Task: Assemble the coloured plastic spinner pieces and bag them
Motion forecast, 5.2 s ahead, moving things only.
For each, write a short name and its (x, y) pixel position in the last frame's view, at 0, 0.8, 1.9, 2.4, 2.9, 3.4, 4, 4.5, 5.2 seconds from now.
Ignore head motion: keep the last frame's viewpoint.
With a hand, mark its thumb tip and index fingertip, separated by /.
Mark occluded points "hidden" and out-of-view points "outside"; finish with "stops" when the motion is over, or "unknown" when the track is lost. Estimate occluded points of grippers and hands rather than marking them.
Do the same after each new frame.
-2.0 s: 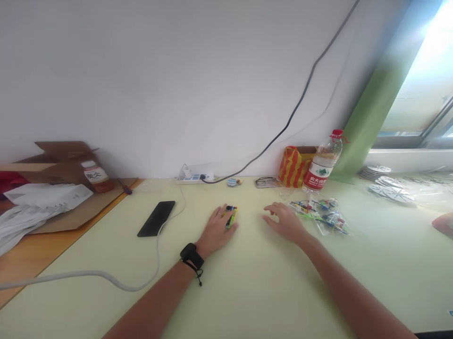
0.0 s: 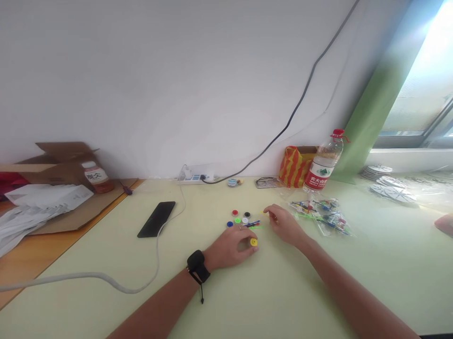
yellow plastic disc: (253, 242) (244, 223) hidden hidden (249, 225) (247, 219) (244, 219) (243, 219) hidden
yellow plastic stick: (267, 213) (252, 216) (250, 225) (249, 225) (251, 234) (248, 219) (243, 224) (244, 220) (256, 237)
left hand: (256, 248)/(259, 243) (247, 228)/(249, 219) (247, 232)/(255, 234) (246, 232)/(251, 236) (252, 232)/(251, 224) (246, 222)/(244, 218) (244, 217)/(244, 215) (244, 217)/(243, 216) (254, 238)/(251, 234)
right hand: (274, 219)/(264, 215) (260, 215)/(254, 217) (254, 231)/(250, 228) (252, 232)/(250, 229) (257, 219)/(257, 204) (257, 218)/(254, 232) (250, 227)/(246, 224) (251, 226)/(265, 243) (250, 225)/(254, 235)

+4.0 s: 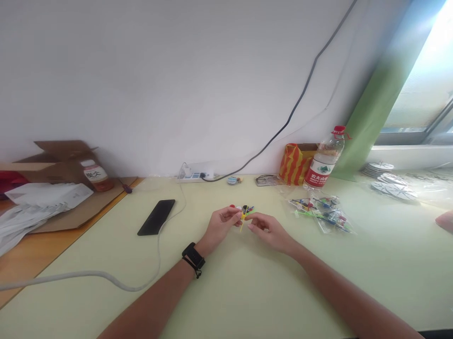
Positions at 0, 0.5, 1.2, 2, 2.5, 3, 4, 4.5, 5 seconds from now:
yellow plastic disc: (243, 218) (242, 217) hidden hidden (282, 215) stops
yellow plastic stick: (242, 222) (243, 218) (255, 235) (275, 225) (288, 218) stops
blue plastic disc: hidden hidden hidden (228, 216) hidden hidden hidden (237, 217) (241, 222)
blue plastic stick: (250, 209) (250, 209) (250, 209) (250, 209) (247, 212) (244, 215) (248, 204) (247, 206) (247, 221)
left hand: (243, 215)/(243, 213) (243, 215)/(242, 214) (253, 236)/(250, 232) (229, 220)/(235, 214) (238, 217)/(235, 223) (234, 221)/(237, 226) (233, 211)/(233, 217) (241, 220)/(243, 216) (248, 226)/(248, 219)
right hand: (250, 225)/(245, 222) (250, 224)/(265, 241) (249, 223)/(253, 233) (273, 215)/(266, 205) (252, 232)/(246, 217) (252, 233)/(244, 220) (259, 219)/(251, 212) (256, 216)/(255, 213) (251, 223)/(248, 225)

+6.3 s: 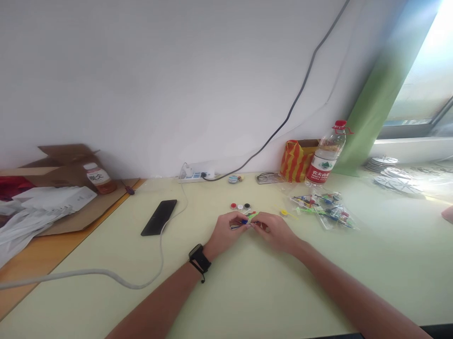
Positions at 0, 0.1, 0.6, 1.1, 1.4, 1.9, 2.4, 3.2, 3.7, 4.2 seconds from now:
blue plastic disc: (244, 221) (244, 223) (245, 223) (245, 224) (247, 220) (247, 218) (247, 220) (247, 221) (248, 226) (272, 215)
blue plastic stick: hidden hidden (249, 224) (251, 220) (252, 218) (248, 219) (247, 220) (248, 222) (248, 228) (269, 210)
left hand: (251, 227)/(250, 222) (251, 227)/(252, 222) (251, 227)/(249, 224) (252, 227)/(250, 225) (249, 222)/(250, 219) (247, 217)/(244, 216) (248, 218)/(245, 217) (247, 217)/(245, 217) (247, 219)/(249, 227) (236, 222)/(239, 210)
right hand: (255, 226)/(252, 229) (255, 226)/(251, 228) (254, 225)/(252, 228) (256, 225)/(250, 228) (256, 223)/(250, 211) (254, 225)/(251, 205) (248, 228)/(250, 232) (249, 225)/(249, 226) (250, 227)/(255, 234) (275, 217)/(278, 221)

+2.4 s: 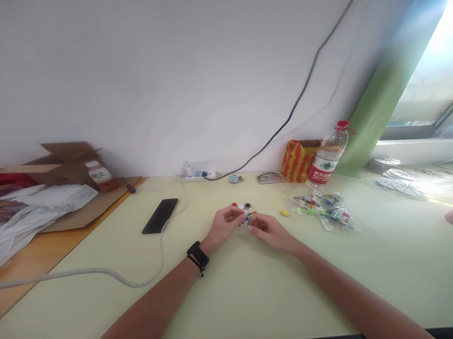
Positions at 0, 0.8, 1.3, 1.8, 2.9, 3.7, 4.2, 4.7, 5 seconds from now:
blue plastic disc: (247, 219) (247, 221) (249, 225) (273, 215) (278, 212) stops
blue plastic stick: (248, 219) (248, 221) (248, 227) (270, 210) (276, 210) stops
left hand: (248, 218)/(245, 216) (247, 217)/(245, 217) (248, 219)/(250, 226) (236, 221)/(239, 209) (237, 222)/(243, 216) (238, 222)/(242, 217) (238, 222)/(242, 217) (236, 220)/(239, 213) (238, 212)/(238, 206)
right hand: (248, 228)/(250, 232) (249, 225)/(249, 226) (250, 227)/(255, 234) (275, 217)/(278, 221) (258, 223)/(257, 228) (259, 225)/(257, 229) (258, 225)/(258, 229) (261, 219)/(260, 222) (260, 213)/(261, 215)

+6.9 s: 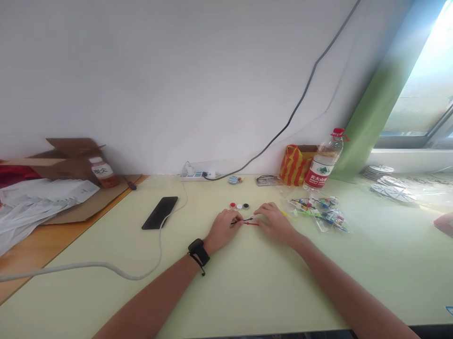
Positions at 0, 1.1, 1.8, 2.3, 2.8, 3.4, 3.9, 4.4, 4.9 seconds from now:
black plastic disc: (246, 205) (246, 205) (242, 223) (244, 218) (243, 215) (243, 214) (245, 217) (245, 218) (259, 216)
black plastic stick: (246, 219) (256, 207) (253, 219) (249, 220) (243, 218) (242, 217) (242, 219) (243, 221) (256, 215)
red plastic stick: (251, 224) (247, 216) (236, 209) (236, 209) hidden hidden hidden hidden (239, 211)
left hand: (242, 222)/(244, 224) (242, 225)/(249, 228) (246, 229)/(246, 223) (251, 226)/(250, 221) (249, 220)/(247, 215) (249, 220)/(245, 213) (250, 222)/(247, 218) (251, 224)/(247, 221) (240, 222)/(241, 210)
right hand: (259, 220)/(254, 217) (265, 211)/(260, 211) (265, 218)/(261, 220) (252, 220)/(249, 222) (254, 214)/(252, 215) (255, 213)/(252, 214) (254, 215)/(251, 216) (255, 218)/(252, 220) (270, 216)/(267, 214)

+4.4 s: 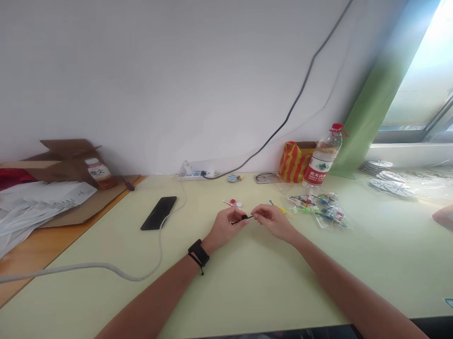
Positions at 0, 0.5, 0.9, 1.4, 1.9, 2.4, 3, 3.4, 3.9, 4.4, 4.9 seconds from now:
black plastic disc: (244, 217) (259, 214) (265, 207) (264, 206) (264, 206) (264, 206) (264, 206) (264, 206) (264, 206) hidden hidden
black plastic stick: (242, 219) (256, 213) (261, 206) (260, 205) (260, 205) (260, 205) (260, 205) (260, 205) (260, 205) hidden hidden
red plastic stick: hidden (238, 210) (244, 219) (249, 223) (248, 220) (248, 216) (250, 203) (244, 205) (244, 205) (246, 205) (247, 201)
left hand: (251, 222)/(247, 220) (239, 220)/(240, 209) (237, 218)/(240, 221) (243, 224)/(241, 220) (235, 217)/(232, 211) (237, 221)/(240, 204) (232, 216)/(230, 214) (232, 216)/(233, 205) (234, 217)/(236, 204) (238, 218)/(234, 222) (239, 208)/(236, 223)
right hand: (255, 216)/(252, 218) (270, 214)/(266, 212) (265, 214)/(264, 214) (260, 223)/(259, 226) (261, 221)/(262, 226) (261, 221)/(260, 224) (264, 210)/(258, 213) (257, 220)/(245, 211) (256, 222)/(245, 211) (258, 214)/(251, 210) (260, 207)/(255, 206)

